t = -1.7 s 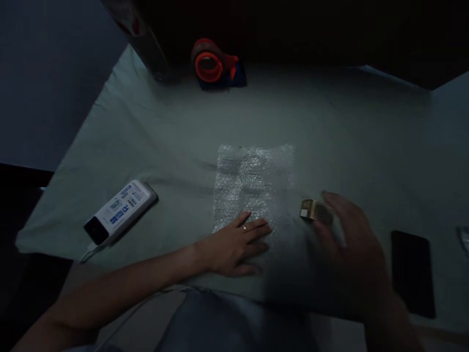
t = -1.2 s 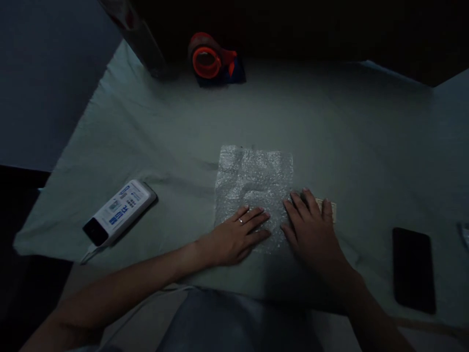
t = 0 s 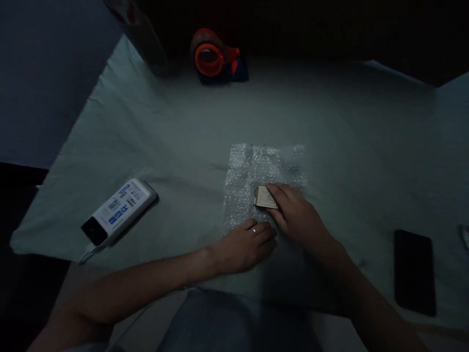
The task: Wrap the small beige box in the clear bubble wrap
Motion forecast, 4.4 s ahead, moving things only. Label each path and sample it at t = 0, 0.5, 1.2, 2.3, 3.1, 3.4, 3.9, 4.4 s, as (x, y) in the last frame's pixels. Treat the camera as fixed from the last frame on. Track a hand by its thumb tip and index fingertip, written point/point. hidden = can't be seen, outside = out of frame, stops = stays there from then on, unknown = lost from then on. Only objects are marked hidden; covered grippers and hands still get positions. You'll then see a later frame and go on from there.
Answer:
clear bubble wrap sheet: (264, 194) (264, 192) (268, 178) (267, 177) (269, 177) (279, 177) (281, 179) (281, 183)
left hand: (270, 251)/(275, 245) (252, 240)/(253, 239) (257, 189)/(250, 190) (236, 174)/(224, 181) (248, 187)/(242, 189) (259, 188)/(255, 191) (265, 204)/(273, 196) (263, 208)/(270, 203)
right hand: (270, 205)/(264, 185) (279, 255)/(282, 234) (285, 192)/(282, 182) (273, 204)/(257, 190) (271, 204)/(257, 189) (269, 204)/(264, 194) (282, 210)/(278, 196) (297, 201)/(310, 189)

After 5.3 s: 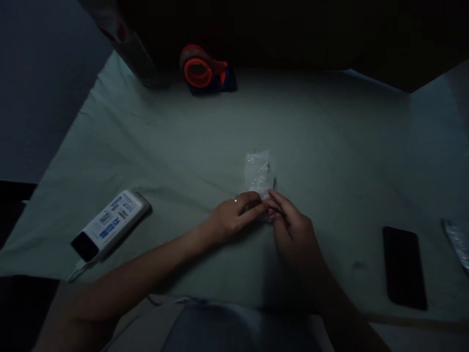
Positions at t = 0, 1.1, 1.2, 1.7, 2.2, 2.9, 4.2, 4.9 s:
small beige box: (262, 207) (262, 206) (262, 206) (261, 207) (260, 196) (262, 197) (262, 195) (265, 211)
clear bubble wrap sheet: (259, 182) (260, 185) (260, 184) (259, 184) (258, 182) (260, 192) (263, 193) (266, 211)
left hand: (256, 216)/(267, 206) (256, 213)/(259, 213) (258, 213)/(260, 214) (257, 211)/(262, 212) (251, 183)/(258, 180) (259, 211)/(260, 183) (259, 204)/(258, 197) (256, 227)/(264, 201)
right hand: (275, 213)/(267, 190) (257, 166)/(254, 166) (259, 167)/(254, 156) (267, 219)/(262, 203) (268, 197)/(259, 189) (260, 210)/(257, 191) (262, 179)/(260, 183) (297, 193)/(285, 191)

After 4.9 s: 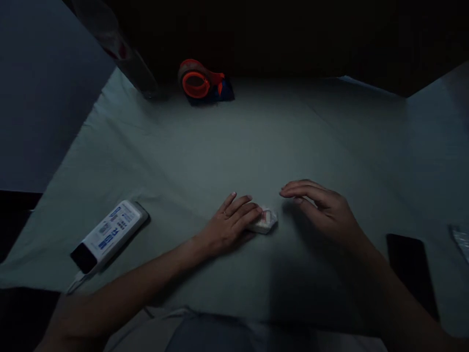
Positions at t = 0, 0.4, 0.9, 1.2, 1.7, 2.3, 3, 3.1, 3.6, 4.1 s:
small beige box: (262, 219) (256, 229) (252, 227) (257, 231) (261, 226) (258, 210) stops
clear bubble wrap sheet: (263, 219) (256, 227) (251, 226) (256, 224) (261, 214) (261, 201) (257, 194) (256, 194) (257, 195) (254, 208)
left hand: (253, 235)/(260, 209) (251, 242)/(253, 206) (259, 241)/(256, 215) (262, 249)/(258, 200) (249, 212)/(247, 218) (240, 219)/(239, 197) (230, 199)/(229, 190) (230, 197)/(230, 186) (232, 210)/(237, 207) (249, 262)/(250, 260)
right hand: (293, 201)/(280, 199) (278, 233)/(267, 223) (259, 226)/(253, 230) (262, 195)/(262, 197) (271, 216)/(272, 219) (290, 218)/(290, 199) (280, 197)/(278, 188) (281, 199)/(280, 190) (282, 213)/(278, 200) (284, 245)/(283, 249)

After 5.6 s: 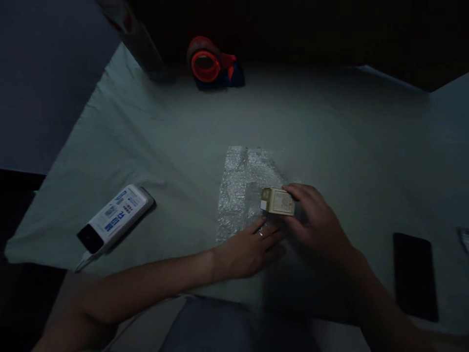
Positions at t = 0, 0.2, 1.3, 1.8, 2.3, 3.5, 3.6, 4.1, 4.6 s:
small beige box: (278, 201) (265, 200) (265, 201) (265, 201) (262, 200) (263, 199) (263, 200) stops
clear bubble wrap sheet: (254, 195) (259, 194) (263, 190) (264, 182) (263, 179) (263, 180) (263, 180) (268, 180) (278, 181)
left hand: (274, 257)/(285, 249) (274, 257)/(288, 248) (250, 219)/(253, 220) (250, 191)/(247, 194) (252, 192)/(248, 196) (238, 185)/(227, 191) (237, 183)/(229, 190) (245, 188)/(237, 164) (256, 199)/(263, 200)
right hand: (288, 211)/(282, 187) (271, 209)/(264, 190) (293, 229)/(286, 223) (285, 194)/(283, 197) (269, 215)/(264, 206) (266, 207)/(254, 195) (267, 207)/(257, 197) (267, 209)/(257, 199) (274, 216)/(261, 207)

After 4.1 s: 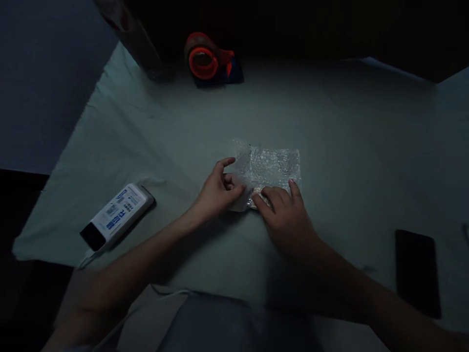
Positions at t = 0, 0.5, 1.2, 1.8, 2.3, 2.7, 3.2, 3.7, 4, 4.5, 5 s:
clear bubble wrap sheet: (266, 178) (276, 179) (277, 182) (266, 177) (261, 178) stops
left hand: (243, 186)/(235, 162) (253, 197)/(260, 198) (263, 211)/(266, 207) (266, 210)/(269, 206) (266, 209)/(266, 203) (258, 209)/(264, 204) (260, 206)/(271, 197) stops
right hand: (265, 207)/(255, 197) (272, 213)/(259, 205) (316, 208)/(318, 196) (280, 202)/(279, 197) (270, 205)/(262, 200) (277, 216)/(261, 197) (288, 207)/(274, 195) (268, 190)/(259, 179) (270, 187)/(258, 175) (271, 156)/(260, 151) (269, 148)/(266, 147)

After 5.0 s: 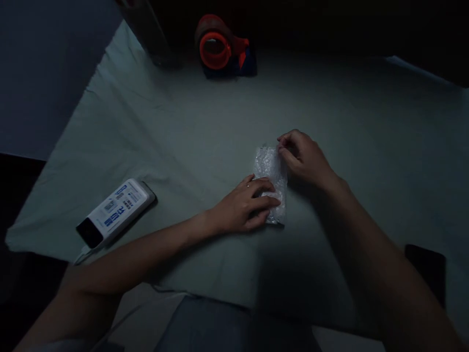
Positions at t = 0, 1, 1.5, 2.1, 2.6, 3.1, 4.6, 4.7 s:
small beige box: (273, 209) (274, 209) (271, 207) (270, 194) (272, 196) (269, 188) (264, 210) (264, 212)
clear bubble wrap sheet: (271, 184) (271, 184) (269, 184) (269, 180) (269, 182) (267, 184) (264, 209) (264, 210)
left hand: (267, 213)/(278, 205) (267, 211)/(279, 201) (263, 196)/(274, 191) (266, 161)/(263, 161) (259, 167)/(258, 168) (257, 168)/(250, 166) (271, 218)/(272, 195) (273, 218)/(274, 197)
right hand: (281, 150)/(279, 149) (274, 226)/(276, 201) (280, 211)/(271, 206) (279, 198)/(270, 189) (273, 206)/(269, 195) (268, 199)/(259, 181) (280, 204)/(275, 208) (280, 211)/(272, 213)

